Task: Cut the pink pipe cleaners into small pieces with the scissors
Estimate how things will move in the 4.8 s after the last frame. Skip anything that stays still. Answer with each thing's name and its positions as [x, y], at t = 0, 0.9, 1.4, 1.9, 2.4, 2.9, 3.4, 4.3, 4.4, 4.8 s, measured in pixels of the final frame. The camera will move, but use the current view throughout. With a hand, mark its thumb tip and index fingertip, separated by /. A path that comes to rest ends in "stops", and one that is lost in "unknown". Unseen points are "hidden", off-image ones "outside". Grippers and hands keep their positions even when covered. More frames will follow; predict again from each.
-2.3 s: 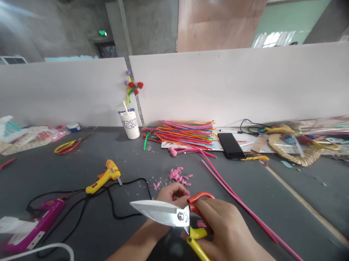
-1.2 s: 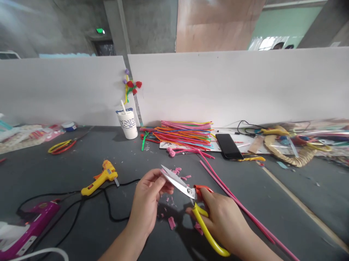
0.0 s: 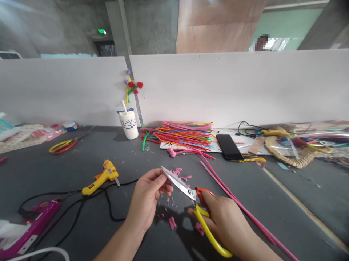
scissors with yellow and red handles: [192, 194] [207, 188] [197, 191] [192, 194] [193, 194] [193, 195] [202, 188] [208, 186] [206, 187] [196, 192]
short pink pipe cleaner piece: [164, 173] [197, 206] [175, 179] [165, 172] [164, 173] [164, 174] [176, 185] [200, 207] [194, 201] [175, 180]
left hand: [167, 175]/[170, 176] [201, 211]/[200, 214] [178, 184]/[176, 185] [167, 176]/[169, 174] [168, 177]/[170, 175] [168, 178]/[169, 175] [182, 187]/[183, 190] [202, 207]/[201, 212] [204, 209]/[201, 211] [178, 183]/[177, 184]
right hand: [194, 207]/[201, 206] [198, 204]/[201, 208] [196, 209]/[205, 209] [193, 207]/[200, 204] [190, 209]/[202, 207] [192, 209]/[203, 210] [195, 200]/[204, 208] [199, 203]/[203, 207] [198, 204]/[203, 208] [194, 211]/[202, 205]

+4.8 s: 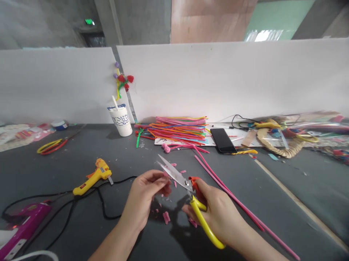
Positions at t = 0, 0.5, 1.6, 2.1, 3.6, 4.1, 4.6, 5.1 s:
scissors with yellow and red handles: [189, 186] [183, 190] [184, 191] [185, 190] [196, 183] [188, 190] [185, 190] [185, 190]
short pink pipe cleaner piece: [166, 176] [153, 169] [154, 169] [153, 169] hidden [167, 177] [155, 169] [155, 171]
left hand: [169, 179]/[169, 180] [157, 172]/[157, 175] [158, 173]/[158, 174] [157, 173]/[158, 174] [189, 204]/[190, 202] [169, 180]/[169, 180] [157, 174]/[159, 173] [157, 173]/[159, 172]

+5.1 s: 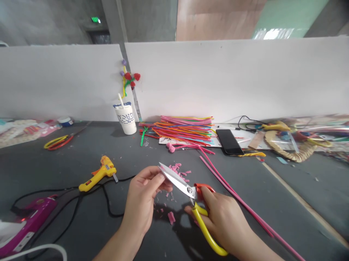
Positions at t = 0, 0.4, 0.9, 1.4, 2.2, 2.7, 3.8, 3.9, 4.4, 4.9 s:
scissors with yellow and red handles: [191, 191] [192, 191] [191, 191] [211, 176] [198, 188] [192, 192] [208, 181] [206, 181] [208, 182] [197, 185]
short pink pipe cleaner piece: [162, 170] [162, 170] [161, 169] [200, 204] [175, 173] [162, 168] hidden hidden [197, 201] hidden
left hand: [165, 173]/[167, 172] [165, 174]/[167, 171] [165, 173]/[166, 172] [202, 204]/[202, 215] [179, 179]/[179, 182] [168, 172]/[170, 176] [186, 190]/[186, 194] [192, 198]/[192, 202] [202, 206]/[199, 210] [177, 185]/[177, 187]
right hand: [189, 205]/[200, 202] [189, 204]/[201, 204] [190, 205]/[205, 209] [200, 195]/[201, 202] [198, 206]/[207, 206] [190, 207]/[201, 207] [195, 194]/[199, 199] [196, 196]/[199, 199] [197, 199]/[199, 203] [196, 202]/[203, 202]

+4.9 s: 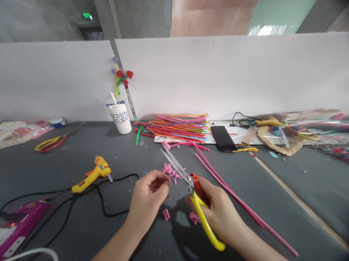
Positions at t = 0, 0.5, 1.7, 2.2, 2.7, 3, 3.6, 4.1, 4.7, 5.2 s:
scissors with yellow and red handles: [190, 182] [197, 189] [185, 187] [184, 188] [187, 186] [184, 187] [184, 189] [189, 185] [196, 173] [180, 195]
short pink pipe cleaner piece: hidden hidden [157, 169] [155, 167] [156, 166] [153, 164] [154, 165] [158, 167] [167, 170] hidden
left hand: [170, 183]/[170, 185] [186, 201]/[189, 207] [161, 172]/[160, 174] [159, 170]/[159, 174] [159, 170]/[160, 172] [156, 169]/[157, 171] [157, 169]/[158, 172] [160, 171]/[160, 175] [169, 175]/[173, 176] [164, 197]/[171, 201]
right hand: [189, 198]/[196, 198] [190, 199]/[194, 203] [184, 201]/[192, 199] [183, 202]/[191, 200] [182, 199]/[194, 200] [183, 201]/[192, 199] [180, 202]/[192, 203] [183, 196]/[198, 203] [197, 186]/[205, 192] [197, 212]/[191, 206]

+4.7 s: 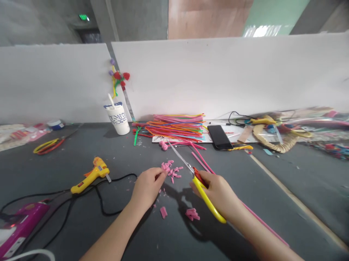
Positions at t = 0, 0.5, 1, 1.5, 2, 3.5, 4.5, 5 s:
scissors with yellow and red handles: [193, 171] [177, 193] [181, 186] [186, 180] [192, 184] [192, 177] [169, 187] [184, 179]
short pink pipe cleaner piece: [164, 212] [164, 212] [170, 210] [182, 195] hidden [183, 195] [182, 194] [181, 193]
left hand: [166, 174]/[171, 175] [161, 195]/[168, 199] [166, 206]/[173, 210] [177, 200]/[180, 197] [186, 194]/[183, 205] [183, 199]/[186, 198] [175, 183]/[176, 177] [182, 192]/[181, 196]
right hand: [193, 184]/[201, 189] [193, 208]/[188, 203] [190, 202]/[188, 197] [185, 193]/[189, 192] [184, 194]/[188, 191] [185, 190]/[190, 189] [189, 197]/[179, 190] [184, 193]/[182, 193]

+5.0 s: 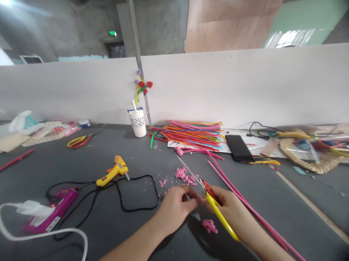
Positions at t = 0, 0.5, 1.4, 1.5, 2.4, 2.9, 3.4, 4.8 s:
scissors with yellow and red handles: [203, 186] [206, 187] [190, 188] [204, 184] [197, 194] [197, 194] [197, 194] [208, 188]
short pink pipe cleaner piece: [198, 201] [199, 202] hidden hidden [171, 168] [170, 168] [170, 168] hidden
left hand: [201, 199]/[200, 203] [196, 205]/[200, 204] [189, 180]/[187, 179] [188, 181]/[189, 184] [173, 171]/[174, 172] [173, 172]/[174, 171] [173, 171]/[174, 171] [202, 211]/[203, 209]
right hand: [203, 201]/[200, 201] [207, 204]/[205, 203] [200, 201]/[197, 194] [202, 197]/[207, 195] [196, 209]/[202, 198] [196, 211]/[202, 201] [195, 211]/[204, 207] [202, 201]/[208, 211]

